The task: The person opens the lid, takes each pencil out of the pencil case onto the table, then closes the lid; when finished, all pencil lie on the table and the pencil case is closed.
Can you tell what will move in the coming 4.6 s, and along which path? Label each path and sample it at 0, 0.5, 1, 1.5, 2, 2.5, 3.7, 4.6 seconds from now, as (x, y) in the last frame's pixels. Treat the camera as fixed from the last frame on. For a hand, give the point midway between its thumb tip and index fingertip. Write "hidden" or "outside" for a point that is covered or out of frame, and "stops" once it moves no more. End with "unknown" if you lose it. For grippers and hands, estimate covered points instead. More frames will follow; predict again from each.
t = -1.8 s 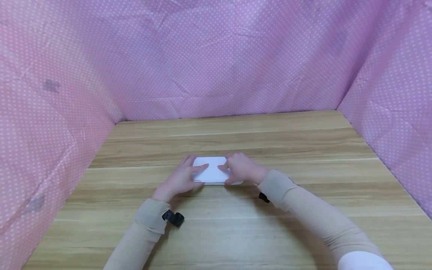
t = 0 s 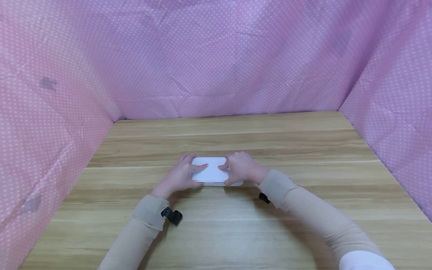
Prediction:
white pencil case lid: (210, 170) (210, 168) (209, 164) (209, 155) (210, 145) stops
left hand: (203, 176) (203, 175) (194, 171) (192, 165) (189, 164) (188, 166) stops
right hand: (219, 176) (219, 175) (227, 170) (229, 155) (236, 135) (236, 138) (236, 140) (216, 143)

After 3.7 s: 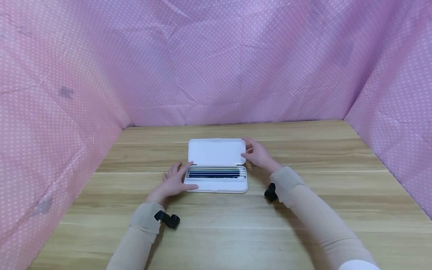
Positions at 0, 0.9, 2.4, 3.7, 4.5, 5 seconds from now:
dark blue striped pencil: hidden hidden hidden (216, 172) (222, 160) (238, 159)
right hand: (241, 146) (221, 149) (215, 174) (215, 175) (220, 163) (236, 160)

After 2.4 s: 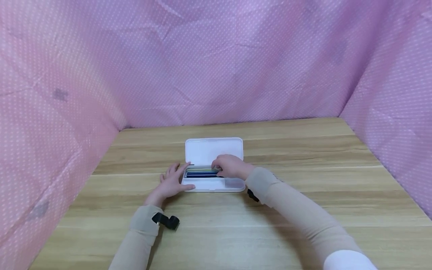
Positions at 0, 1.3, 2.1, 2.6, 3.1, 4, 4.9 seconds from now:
dark blue striped pencil: hidden (213, 172) (219, 159) (235, 158) (251, 154) (262, 157) (259, 160)
right hand: (213, 174) (212, 175) (217, 163) (233, 160) (250, 154) (261, 157) (259, 160)

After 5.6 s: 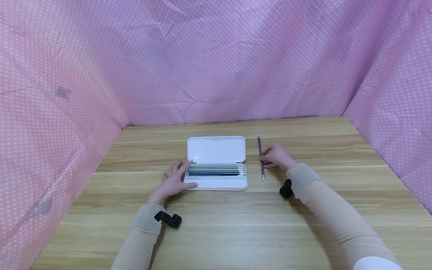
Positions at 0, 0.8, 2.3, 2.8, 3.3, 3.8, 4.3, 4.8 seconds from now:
right hand: (261, 158) (255, 152) (215, 170) (215, 171) stops

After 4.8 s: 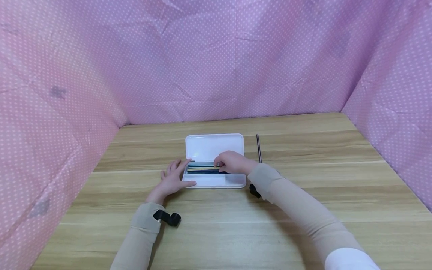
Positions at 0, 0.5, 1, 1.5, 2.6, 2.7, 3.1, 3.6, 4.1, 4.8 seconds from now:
yellow pencil: (215, 168) (214, 160) (220, 154) (232, 156) (267, 156) (268, 156) (273, 152) (270, 157) (268, 158) (265, 157)
right hand: (215, 171) (213, 162) (217, 156) (229, 158) (264, 151) (266, 151) (271, 151) (269, 157) (267, 157) (265, 157)

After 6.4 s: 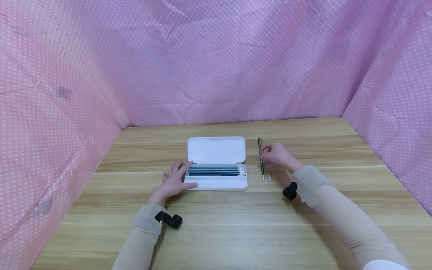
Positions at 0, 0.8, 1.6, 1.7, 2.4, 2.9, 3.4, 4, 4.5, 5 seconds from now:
right hand: (259, 156) (230, 165) (218, 171) (218, 171) (218, 173) (218, 173) (217, 176) (218, 174) (218, 172) (220, 167)

